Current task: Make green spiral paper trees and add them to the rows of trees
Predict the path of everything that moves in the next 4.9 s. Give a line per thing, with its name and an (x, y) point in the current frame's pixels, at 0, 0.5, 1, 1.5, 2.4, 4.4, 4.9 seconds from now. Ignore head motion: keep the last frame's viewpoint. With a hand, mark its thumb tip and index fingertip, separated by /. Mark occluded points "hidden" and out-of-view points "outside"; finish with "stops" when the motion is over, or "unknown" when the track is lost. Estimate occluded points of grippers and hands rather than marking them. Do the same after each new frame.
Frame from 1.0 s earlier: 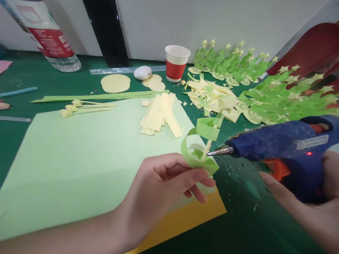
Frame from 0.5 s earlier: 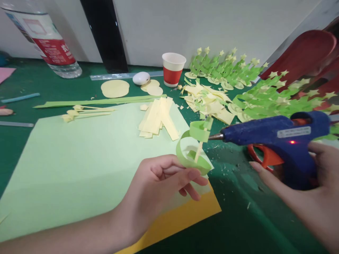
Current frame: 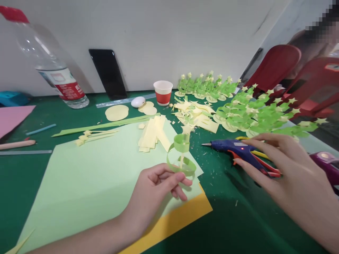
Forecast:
green spiral paper tree with star: (182, 152) (180, 152) (184, 152) (186, 152) (189, 155) hidden hidden
left hand: (186, 171)/(186, 181) (188, 173)/(186, 184) (189, 175)/(191, 180) (189, 176)/(193, 180) (191, 182)/(199, 190) unknown
right hand: (237, 160)/(240, 148) (190, 168)/(188, 178) (195, 160)/(195, 174) (196, 160)/(198, 173) (192, 165)/(207, 162) (243, 179)/(238, 140) unknown

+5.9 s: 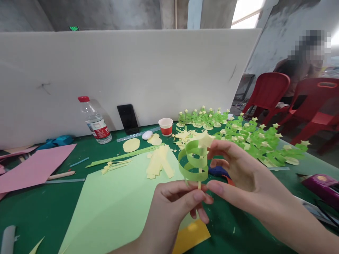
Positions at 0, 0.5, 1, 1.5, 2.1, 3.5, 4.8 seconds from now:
green spiral paper tree with star: (195, 161) (204, 161) (198, 158) (200, 165) (203, 163) (206, 174) (222, 144)
left hand: (209, 186)/(211, 200) (203, 185)/(211, 203) (204, 185)/(207, 193) (214, 197)/(211, 199) (214, 196)/(214, 208) (209, 186)/(214, 214) (160, 136)/(160, 133)
right hand: (203, 178)/(202, 151) (205, 179)/(194, 169) (208, 171)/(203, 158) (204, 178)/(212, 170) (211, 177)/(220, 158) (208, 165)/(214, 169) (228, 131)/(225, 133)

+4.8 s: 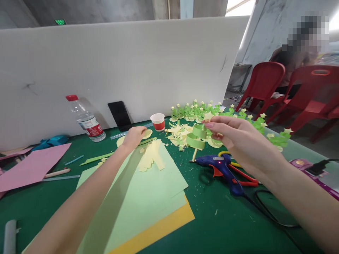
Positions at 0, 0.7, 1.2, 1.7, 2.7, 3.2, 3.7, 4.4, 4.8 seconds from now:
green spiral paper tree with star: (198, 135) (164, 172) (150, 186) (114, 150) (143, 184) (153, 187) (154, 196) (152, 185) (153, 188)
small yellow paper disc: (147, 133) (154, 204) (154, 204) (148, 214) (154, 197) (160, 196) stops
left hand: (151, 132)/(151, 129) (148, 186)/(151, 188) (155, 182)/(156, 180) (109, 150)/(108, 151) (141, 186)/(139, 196) (155, 187)/(155, 191) (157, 193)/(156, 199) (152, 187)/(151, 188) (156, 189)/(154, 192)
right hand: (203, 123)/(202, 125) (164, 164)/(170, 163) (148, 178)/(149, 176) (152, 247)/(148, 219) (157, 253)/(152, 214) (164, 190)/(162, 183) (153, 189)/(151, 189) (211, 174)/(222, 173) (224, 175)/(231, 179)

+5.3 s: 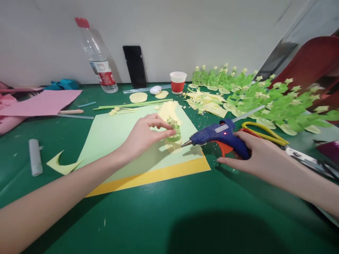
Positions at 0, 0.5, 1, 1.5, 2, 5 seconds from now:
blue hot glue gun: (220, 134) (210, 137) (209, 139) (209, 138) (208, 133) hidden
right hand: (218, 155)/(227, 144) (208, 155)/(216, 145) (211, 154)/(216, 148) (213, 154)/(218, 150) (214, 150)/(221, 144) unknown

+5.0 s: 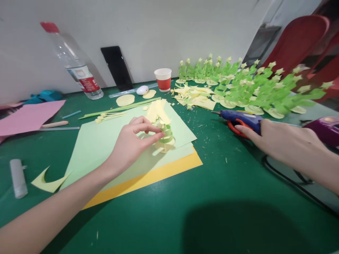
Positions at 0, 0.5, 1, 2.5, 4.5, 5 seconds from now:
left hand: (165, 133)/(162, 137) (164, 134)/(160, 138) (163, 133)/(161, 137) (161, 133)/(151, 132) unknown

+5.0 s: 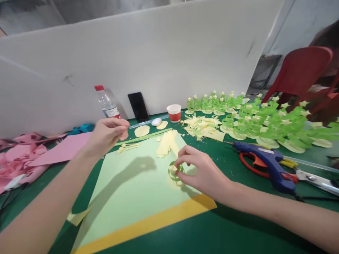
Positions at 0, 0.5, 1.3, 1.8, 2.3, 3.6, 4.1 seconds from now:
left hand: (129, 123)/(130, 119) (134, 123)/(142, 116) (141, 118)/(139, 116) (140, 118)/(138, 116) unknown

